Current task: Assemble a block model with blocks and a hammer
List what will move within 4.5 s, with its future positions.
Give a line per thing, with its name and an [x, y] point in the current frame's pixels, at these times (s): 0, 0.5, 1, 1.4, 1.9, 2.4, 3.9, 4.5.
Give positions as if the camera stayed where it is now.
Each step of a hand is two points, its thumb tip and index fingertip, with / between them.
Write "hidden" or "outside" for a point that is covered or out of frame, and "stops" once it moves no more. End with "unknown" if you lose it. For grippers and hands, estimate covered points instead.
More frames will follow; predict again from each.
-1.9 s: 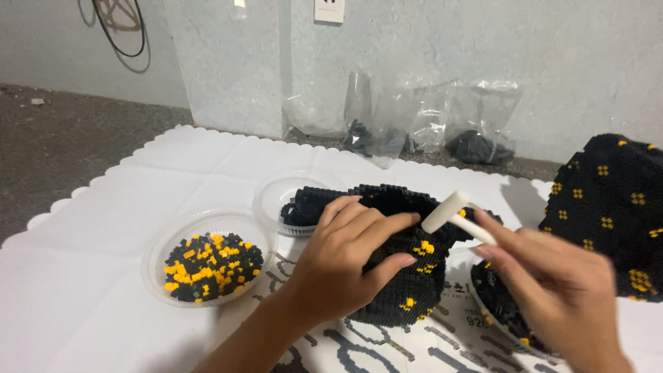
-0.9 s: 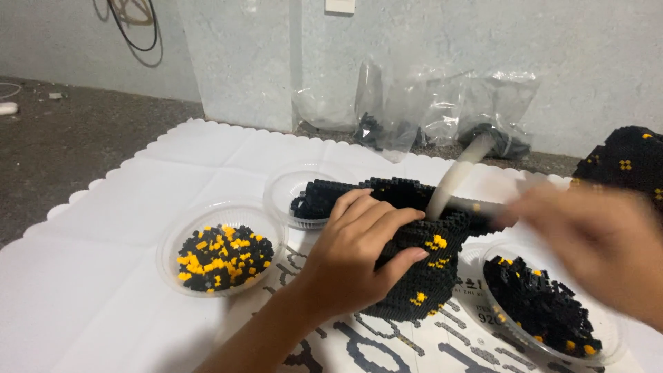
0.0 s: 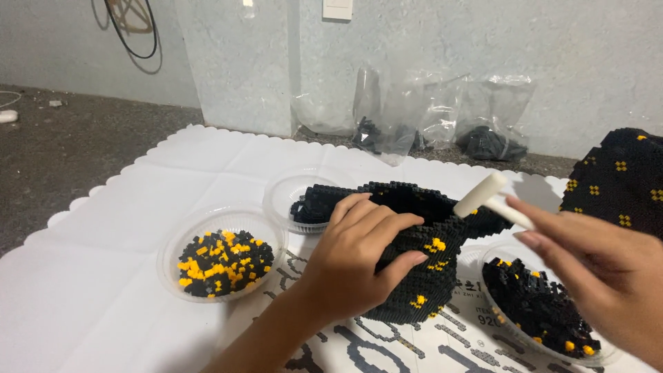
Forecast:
small white hammer: [493, 203] [492, 190] [463, 198] [457, 202] [460, 203] [477, 193] [473, 195] [472, 196]
hollow black and yellow block model with two arms: [408, 253] [397, 266] [390, 265] [389, 262] [388, 259] [387, 257] [389, 256] [398, 251]
left hand: [423, 252]/[417, 223] [421, 255]/[434, 231] [425, 255]/[431, 242] [425, 252]/[427, 232] [420, 252]/[427, 236] [433, 237]/[425, 242] [432, 230]/[425, 235] [406, 269]/[394, 224]
right hand: [525, 241]/[507, 196] [485, 230]/[480, 205] [467, 233]/[456, 209] [461, 233]/[450, 208] [462, 233]/[449, 207] [473, 226]/[455, 209] [474, 230]/[456, 214] [492, 234]/[475, 213]

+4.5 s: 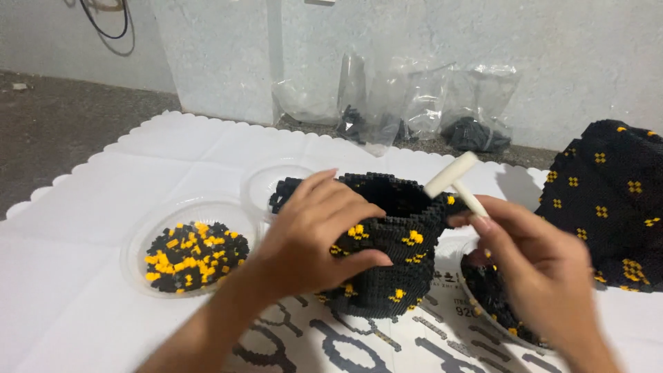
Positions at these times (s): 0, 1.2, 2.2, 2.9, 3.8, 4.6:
small white hammer: [460, 188] [511, 174] [528, 170] [542, 170] [559, 175] [490, 187]
left hand: [391, 264]/[380, 217] [315, 186]/[319, 196] [318, 187]/[318, 198] [316, 184]/[317, 199] [314, 182]/[314, 206] [329, 187]/[328, 197]
right hand: [480, 226]/[463, 205] [508, 204]/[509, 194] [521, 204]/[517, 192] [532, 201]/[522, 194] [544, 208]/[537, 196] [488, 220]/[476, 208]

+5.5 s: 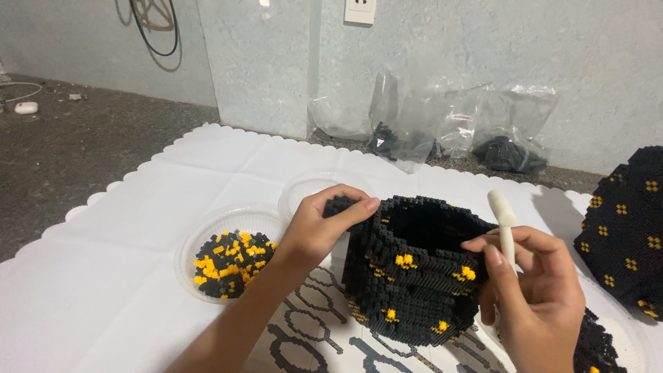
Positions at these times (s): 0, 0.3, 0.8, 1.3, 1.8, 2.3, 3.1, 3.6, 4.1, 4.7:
small white hammer: [504, 222] [508, 223] [492, 222] [491, 221] [489, 216] [486, 219] [485, 220] [474, 225] [471, 226] [472, 235]
tiny black block: hidden hidden hidden hidden hidden hidden hidden [299, 142] [426, 280] [419, 266]
left hand: [373, 204]/[375, 211] [319, 164]/[346, 187] [236, 235]/[268, 236] [266, 203]/[301, 198] [328, 254]/[325, 246] [321, 245]/[333, 232] [333, 247]/[331, 239] [294, 154]/[304, 126] [425, 289]/[424, 277] [415, 270]/[416, 263]
right hand: [495, 252]/[507, 240] [495, 253]/[507, 245] [492, 253]/[490, 241] [487, 255]/[486, 237] [486, 250]/[488, 233] [483, 253]/[486, 235] [485, 253]/[483, 236] [480, 261]/[476, 241] [481, 263]/[469, 242] [485, 272]/[466, 252]

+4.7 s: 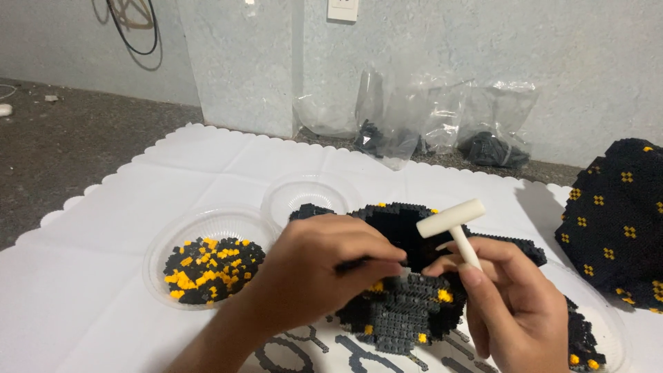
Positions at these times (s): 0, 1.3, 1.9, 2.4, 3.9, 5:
tiny black block: [404, 265] [409, 274] [410, 277] [412, 279] [421, 278] hidden
left hand: [401, 270]/[402, 262] [396, 274]/[413, 273] [398, 273]/[412, 278] [402, 276]/[411, 283] [397, 281]/[410, 292] [402, 282]/[425, 279]

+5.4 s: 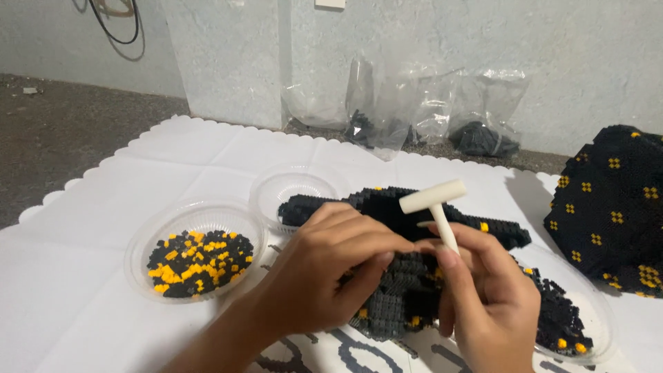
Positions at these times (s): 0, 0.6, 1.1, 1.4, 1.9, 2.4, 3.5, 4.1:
small white hammer: [438, 212] [424, 209] [427, 207] [456, 199] [436, 201] [430, 209] [453, 171] [446, 198]
left hand: [384, 252]/[413, 255] [388, 235]/[411, 235] [389, 234]/[414, 233] [389, 232]/[407, 227] [385, 232]/[384, 216] [388, 235]/[387, 216] [369, 223]/[384, 201] [377, 226]/[394, 203]
right hand: [447, 251]/[436, 233] [436, 244]/[424, 225] [440, 242]/[424, 221] [472, 238]/[460, 216] [470, 235]/[447, 201] [472, 243]/[450, 208] [484, 213]/[470, 170] [503, 240]/[473, 191]

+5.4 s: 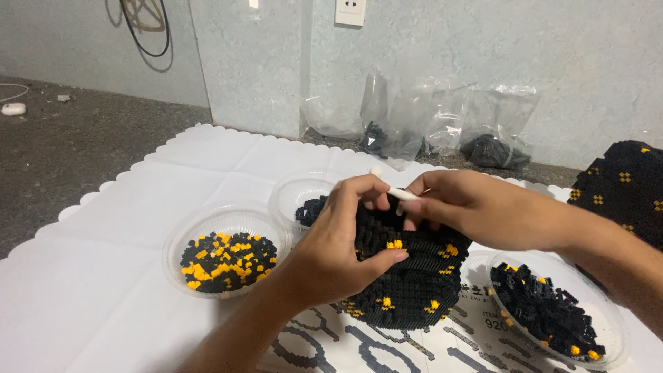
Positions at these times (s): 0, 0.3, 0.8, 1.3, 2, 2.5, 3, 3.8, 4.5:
small white hammer: [396, 192] [402, 201] [392, 183] [389, 177] [400, 177] [400, 173] [399, 174] [388, 174] [396, 174]
left hand: [399, 256]/[385, 192] [399, 256]/[394, 198] [403, 255]/[399, 200] [403, 254]/[400, 207] [407, 258]/[400, 215] [409, 254]/[396, 229] stops
right hand: [412, 205]/[407, 221] [404, 230]/[404, 234] [410, 258]/[432, 233] [411, 252]/[410, 227] [414, 255]/[412, 244] [412, 252]/[408, 238] [413, 254]/[420, 251] [413, 252]/[422, 247] [417, 259]/[416, 247]

